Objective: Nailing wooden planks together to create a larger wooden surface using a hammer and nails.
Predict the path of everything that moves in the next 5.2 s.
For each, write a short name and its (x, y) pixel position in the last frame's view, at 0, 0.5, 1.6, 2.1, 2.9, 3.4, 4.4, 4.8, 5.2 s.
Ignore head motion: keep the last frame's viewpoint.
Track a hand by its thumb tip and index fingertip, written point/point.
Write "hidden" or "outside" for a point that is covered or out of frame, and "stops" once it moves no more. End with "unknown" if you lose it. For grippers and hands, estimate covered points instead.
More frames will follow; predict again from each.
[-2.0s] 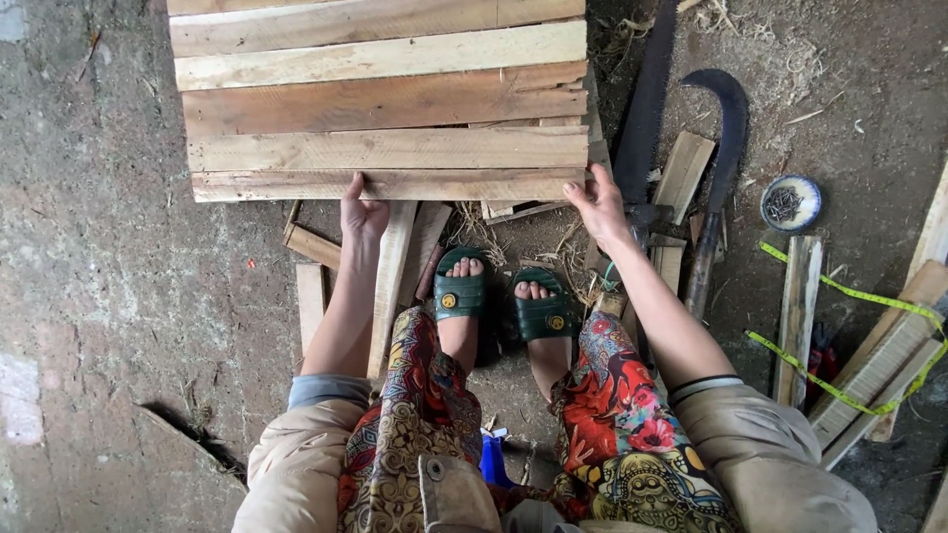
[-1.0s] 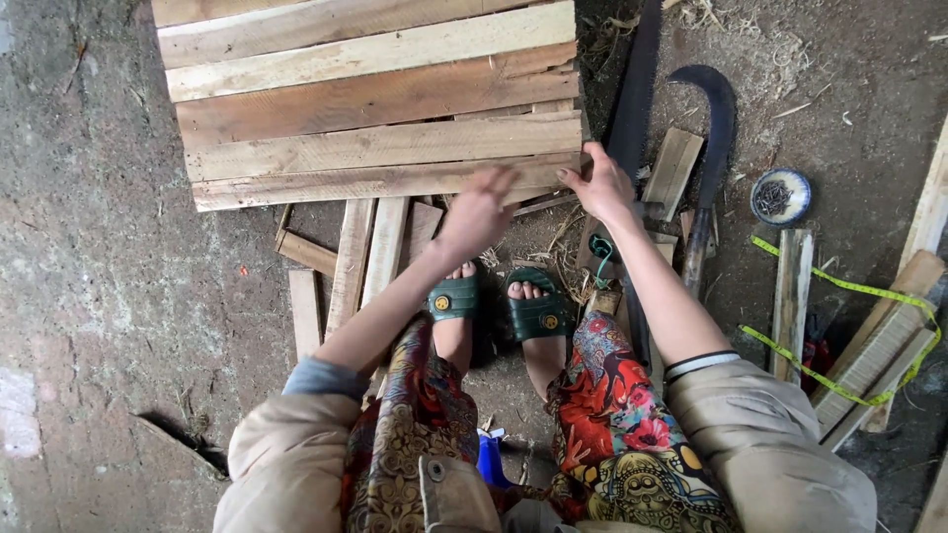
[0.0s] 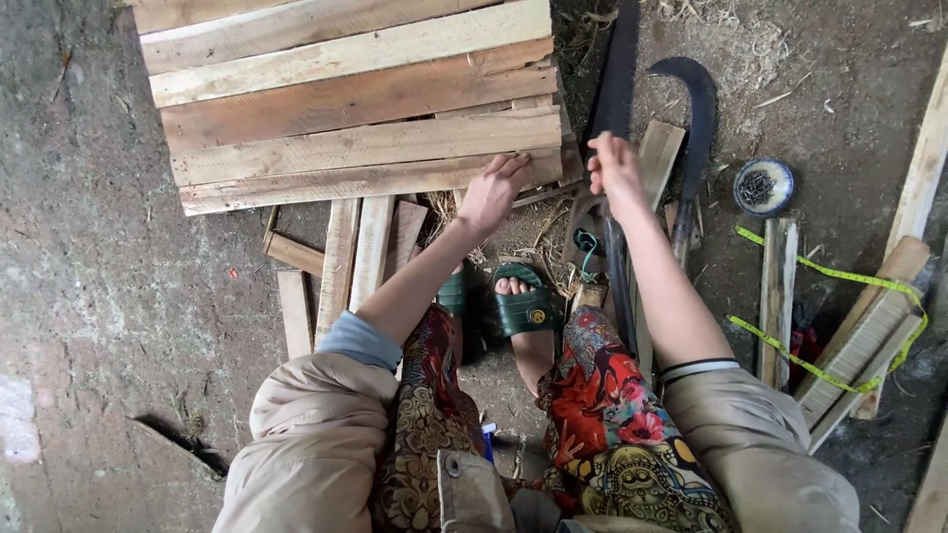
left hand: (522, 183)/(535, 171) (531, 190)/(535, 164) (524, 160)/(536, 166) (527, 165)/(534, 175) (540, 189)/(540, 174) (529, 222)/(546, 180) (528, 219)/(550, 175) (524, 221)/(547, 175) (519, 217)/(548, 174)
right hand: (606, 133)/(591, 147) (627, 133)/(590, 153) (549, 159)/(543, 149) (543, 152)/(540, 156) (553, 161)/(551, 155) (775, 186)/(783, 184) (760, 211)/(760, 208) (766, 185)/(768, 175) (672, 124)/(666, 109)

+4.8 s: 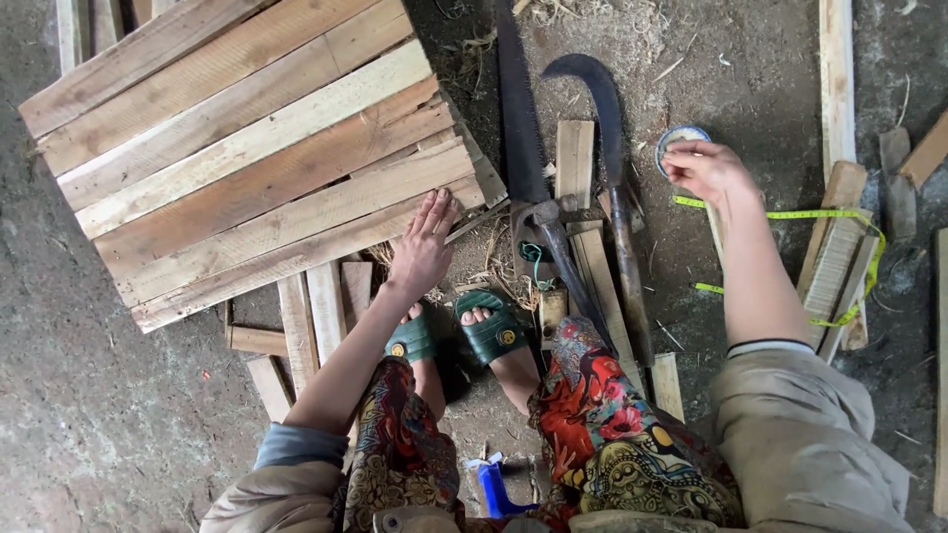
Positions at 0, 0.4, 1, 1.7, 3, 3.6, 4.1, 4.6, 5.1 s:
small metal nail: hidden (531, 137) (451, 144) (478, 182) (469, 180) (466, 184) (464, 187) (459, 189) (457, 194)
left hand: (449, 251)/(455, 203) (444, 248)/(455, 201) (451, 244)/(462, 200) (449, 241)/(458, 197) (441, 224)/(457, 194) (443, 225)/(458, 192) (458, 197)/(457, 198) (464, 198)/(460, 192) (467, 196)/(461, 195)
right hand: (666, 155)/(667, 144) (540, 131)/(532, 118) (461, 135)/(460, 127) (480, 176)/(475, 172) (473, 179)/(468, 177) (468, 182)/(463, 180) (469, 186)/(462, 183) (464, 190)/(459, 189) (535, 222)/(538, 213)

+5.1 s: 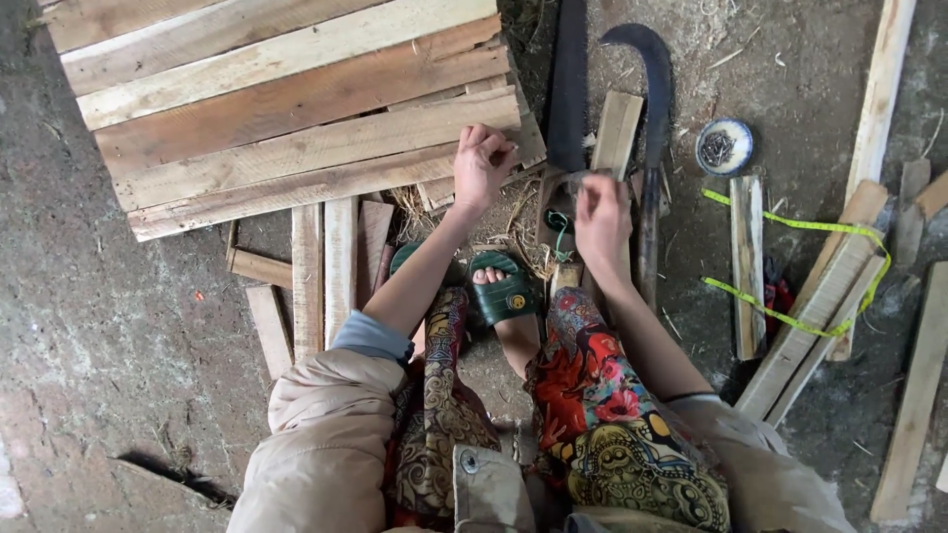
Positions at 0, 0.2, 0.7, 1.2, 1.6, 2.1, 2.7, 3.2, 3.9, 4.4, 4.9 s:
claw hammer: (578, 190) (588, 227) (595, 215) (517, 188) (517, 189) (519, 193) (512, 202) (513, 189) (539, 184) (522, 179) (525, 176)
left hand: (513, 156)/(507, 154) (513, 156)/(507, 155) (509, 158)/(502, 154) (510, 156)/(503, 154) (511, 158)/(503, 153) (508, 155)/(501, 157) (507, 162)/(504, 158) (496, 153)/(495, 151) (485, 178)/(497, 154) stops
right hand: (576, 193)/(581, 184) (580, 243)/(603, 234) (594, 235)/(607, 220) (533, 203)/(544, 176) (534, 205)/(541, 181) (539, 212)/(553, 183) (534, 212)/(544, 182) (525, 211)/(539, 179) (538, 204)/(552, 184) (543, 192)/(558, 146) (547, 184)/(560, 139)

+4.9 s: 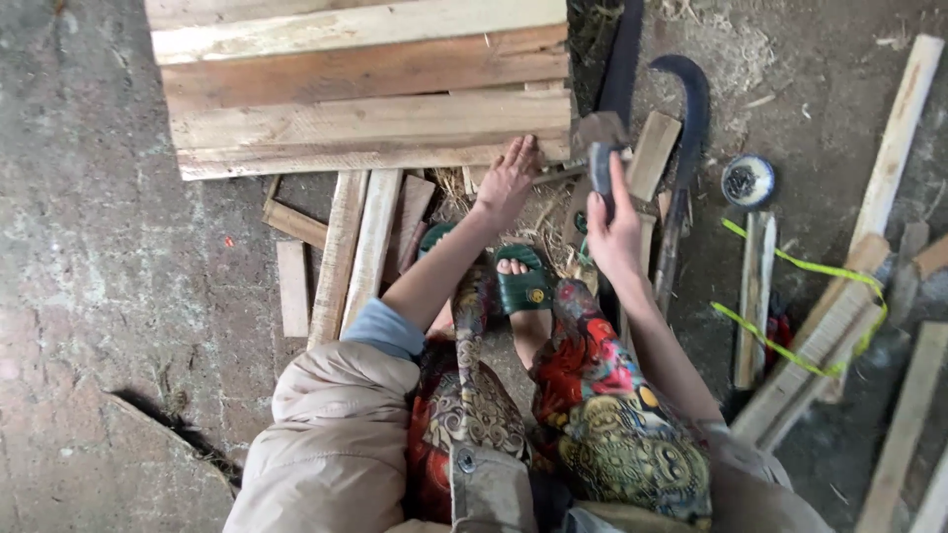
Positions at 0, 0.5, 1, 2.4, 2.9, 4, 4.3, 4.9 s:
claw hammer: (603, 172) (595, 175) (582, 172) (587, 283) (591, 283) (615, 197) (593, 189) (589, 181)
left hand: (523, 183)/(543, 154) (526, 187)/(542, 159) (526, 188)/(542, 157) (513, 209)/(543, 170) (514, 208)/(544, 169) (520, 204)/(545, 164) stops
right hand: (597, 193)/(618, 152) (589, 199)/(608, 157) (583, 201)/(600, 159) (577, 330)/(594, 287) (575, 312)/(593, 278) (597, 224)/(621, 180) (581, 214)/(602, 171) (590, 204)/(611, 162)

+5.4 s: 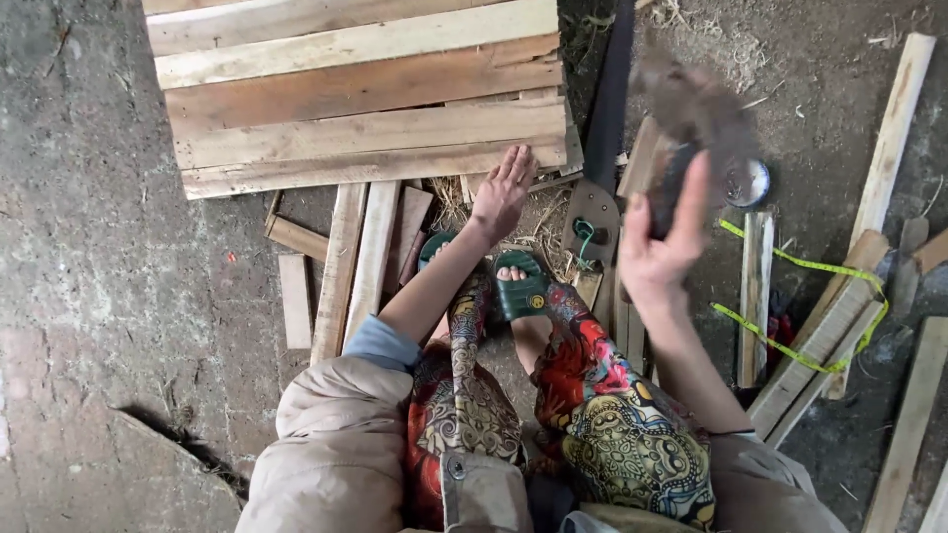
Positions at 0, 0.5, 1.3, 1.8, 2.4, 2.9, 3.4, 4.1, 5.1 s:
claw hammer: (678, 166) (648, 158) (597, 199) (597, 200) (588, 204) (597, 203) (601, 189) (599, 183) (573, 195)
left hand: (517, 197)/(536, 162) (516, 204)/(539, 164) (524, 179)/(535, 153) (523, 185)/(532, 161) (525, 175)/(533, 161) (523, 164)/(499, 162) (516, 171)/(497, 160) (515, 173)/(497, 159) (522, 176)/(493, 155)
right hand: (629, 196)/(668, 168) (622, 193)/(658, 148) (590, 224)/(606, 189) (589, 227)/(604, 192) (582, 229)/(600, 193) (585, 224)/(604, 188) (590, 218)/(609, 177) (588, 213)/(608, 170) (555, 220)/(574, 203)

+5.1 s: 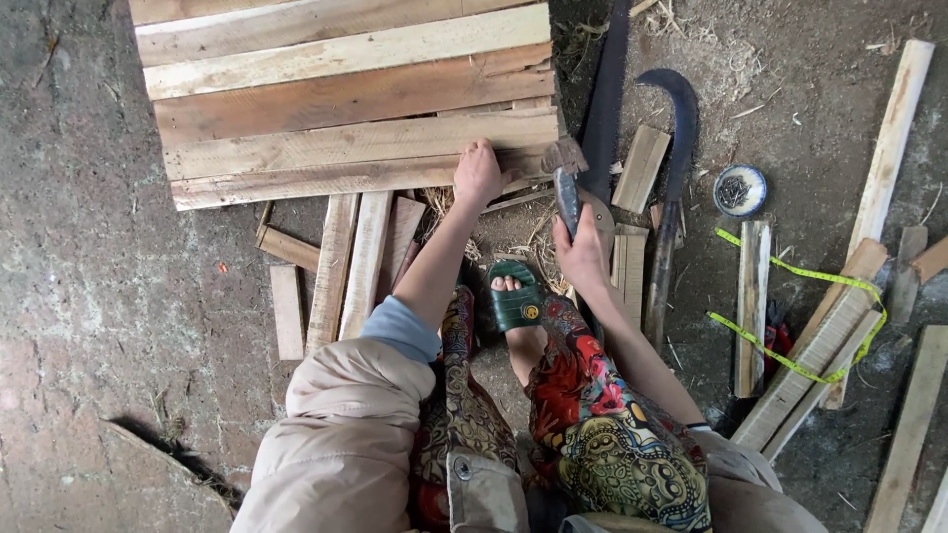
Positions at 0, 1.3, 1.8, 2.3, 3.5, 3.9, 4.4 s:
claw hammer: (567, 195) (601, 191) (618, 213) (630, 214) (619, 255) stops
right hand: (548, 220)/(568, 204) (583, 212)/(591, 226) (602, 228)/(606, 235) (633, 229)/(627, 237) (745, 212)/(745, 206) (738, 208)/(740, 200) (739, 202)/(739, 190)

